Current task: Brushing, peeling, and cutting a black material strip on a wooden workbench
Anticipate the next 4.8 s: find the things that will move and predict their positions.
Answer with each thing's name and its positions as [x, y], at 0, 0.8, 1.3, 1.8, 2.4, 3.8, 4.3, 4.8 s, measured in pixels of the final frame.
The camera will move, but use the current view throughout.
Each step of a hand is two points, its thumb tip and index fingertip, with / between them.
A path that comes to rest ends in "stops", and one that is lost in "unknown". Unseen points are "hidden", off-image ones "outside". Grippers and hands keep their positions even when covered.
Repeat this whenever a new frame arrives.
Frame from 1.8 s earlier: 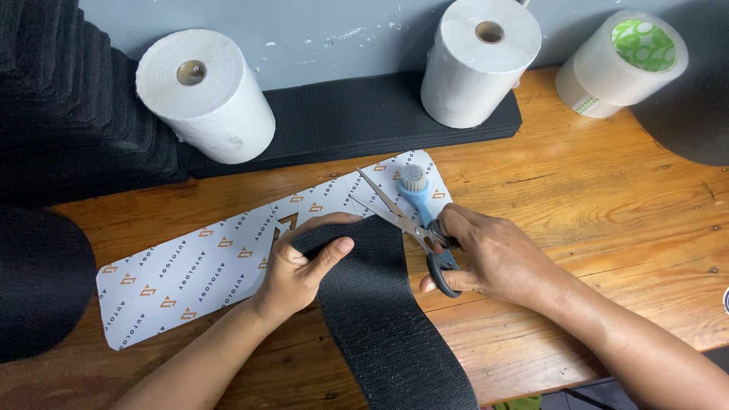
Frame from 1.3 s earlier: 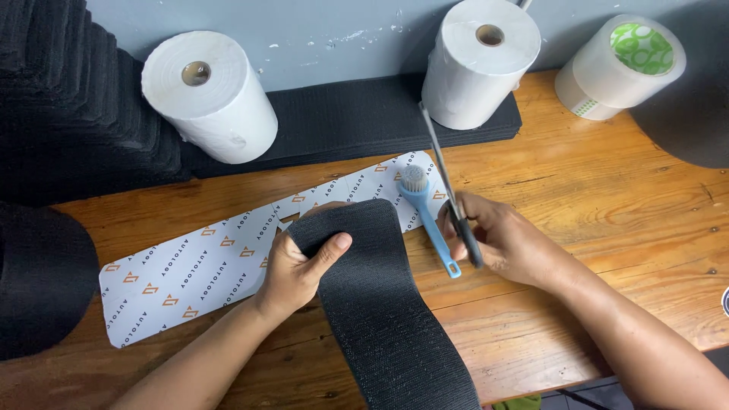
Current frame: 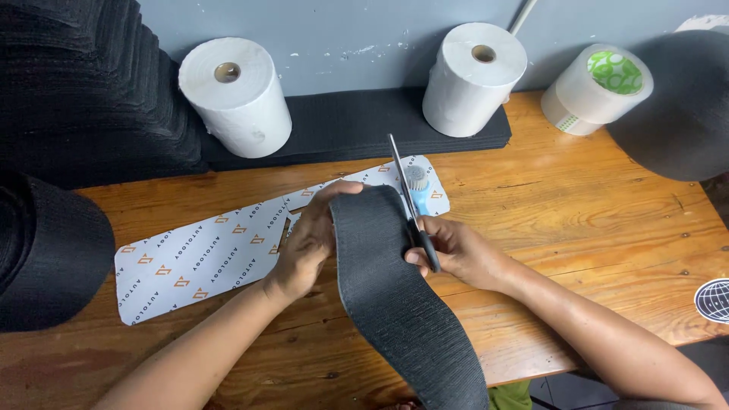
black fabric strip: [396, 305] [419, 329] [417, 321] stops
black-handled scissors: [415, 216] [426, 213] [410, 235] [406, 238] stops
left hand: [336, 227]/[352, 189] [373, 233]/[374, 224] [366, 224]/[375, 217] [369, 222]/[370, 236] [371, 223]/[369, 239] [369, 225]/[377, 231] [369, 228]/[379, 225] [369, 229]/[382, 222]
right hand: [406, 255]/[415, 254] [412, 252]/[422, 251] [410, 284]/[432, 249] [410, 283]/[428, 247] [410, 283]/[429, 247] [411, 287]/[430, 250] [411, 286]/[431, 248] [413, 285]/[432, 244]

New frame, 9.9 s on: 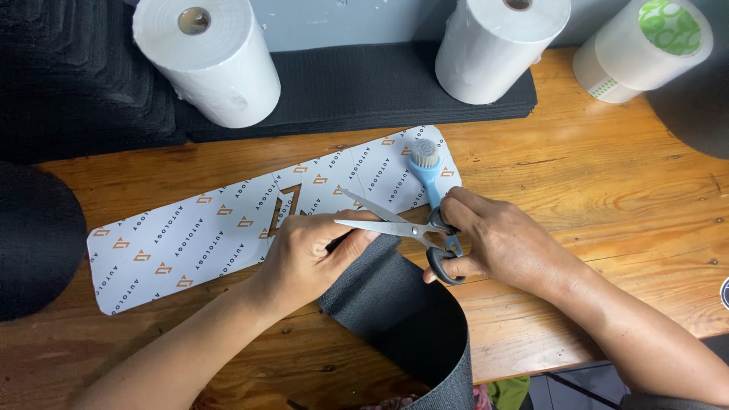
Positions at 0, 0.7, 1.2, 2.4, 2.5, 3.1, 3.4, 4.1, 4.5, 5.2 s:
black fabric strip: [424, 334] [424, 335] [427, 326] [470, 267] [472, 264] [466, 245] [468, 226] [483, 273] [383, 313] [377, 300]
black-handled scissors: [416, 230] [413, 232] [446, 199] [492, 155] [495, 152] [537, 132] [583, 113] [606, 109] [430, 221] [428, 222]
left hand: [369, 224]/[383, 221] [371, 228]/[382, 226] [372, 219]/[387, 212] [361, 215]/[363, 149] [369, 222]/[384, 166] [394, 348]/[428, 242] [388, 327]/[426, 275] [300, 216]/[300, 198] [313, 203]/[323, 144] [383, 265]/[394, 198]
right hand: [425, 277]/[448, 233] [422, 282]/[445, 238] [445, 246]/[469, 217] [472, 190]/[500, 173] [476, 184]/[505, 166] [506, 161]/[543, 156] [530, 140]/[566, 134] [544, 162]/[574, 140] [433, 260]/[446, 245] [415, 280]/[414, 261]

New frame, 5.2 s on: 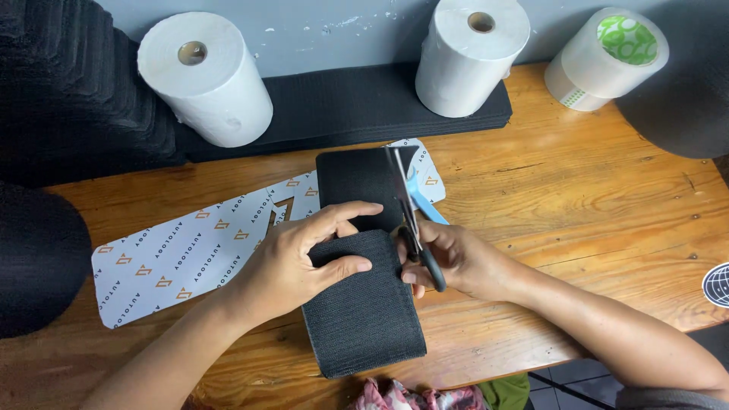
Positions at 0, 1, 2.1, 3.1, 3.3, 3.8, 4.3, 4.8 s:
black fabric strip: [364, 298] [375, 264] [367, 262] [349, 266] stops
black-handled scissors: [411, 225] [490, 182] [434, 202] [406, 219] stops
left hand: [367, 264]/[374, 201] [367, 258]/[380, 233] [359, 245]/[361, 254] [335, 228]/[338, 220] stops
right hand: [401, 280]/[400, 262] [433, 227]/[444, 223] [415, 246]/[434, 239] [407, 276]/[432, 244] stops

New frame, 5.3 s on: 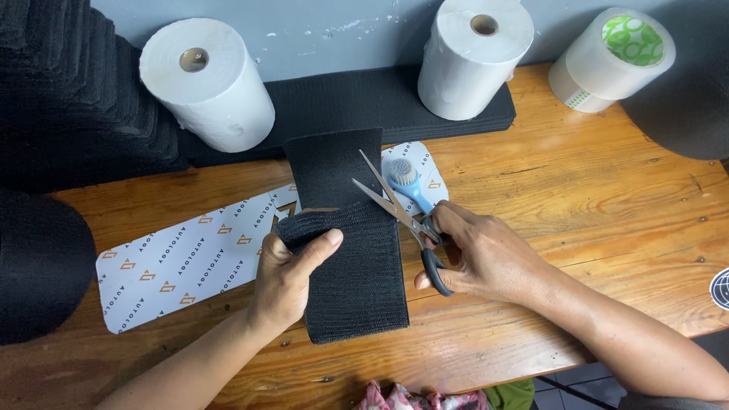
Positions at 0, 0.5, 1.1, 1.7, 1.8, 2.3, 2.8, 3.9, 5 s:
black fabric strip: [353, 273] [353, 274] [352, 275] [355, 275] [355, 275] [356, 274] [372, 269] [371, 335] [382, 333]
black-handled scissors: [411, 223] [411, 224] [412, 222] [412, 223] [413, 223] [444, 200] [421, 213] [410, 218] [411, 231]
left hand: [340, 234]/[343, 230] [337, 235]/[340, 232] [340, 234]/[344, 232] [341, 236]/[346, 236] [342, 237]/[346, 237] [339, 240]/[346, 235] [342, 256]/[373, 199] [375, 248]/[380, 227] [344, 224]/[345, 229]
right hand: [412, 280]/[438, 245] [413, 280]/[437, 243] [413, 278]/[438, 242] [412, 277]/[437, 244] [415, 277]/[439, 242] [428, 257]/[439, 237] [412, 262]/[420, 252] [405, 259]/[414, 249] [417, 285]/[440, 246]

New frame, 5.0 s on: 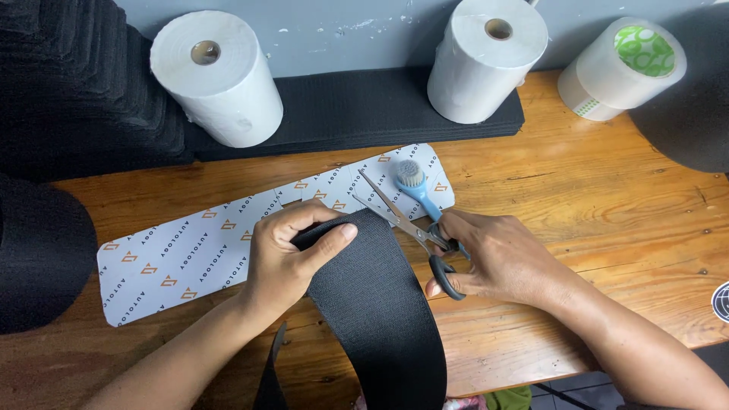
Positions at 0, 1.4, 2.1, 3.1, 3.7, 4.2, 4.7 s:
black-handled scissors: [418, 233] [414, 238] [415, 237] [414, 238] [415, 240] [445, 209] [491, 163]
left hand: [353, 224]/[354, 229] [363, 233]/[362, 238] [362, 232]/[363, 237] [365, 234]/[366, 240] [368, 236]/[368, 242] [366, 235]/[367, 240] [350, 222]/[355, 212]
right hand: [423, 288]/[447, 249] [417, 292]/[450, 257] [420, 286]/[447, 253] [422, 289]/[449, 255] [420, 292]/[450, 258] [444, 256]/[464, 228] [519, 191]/[524, 164]

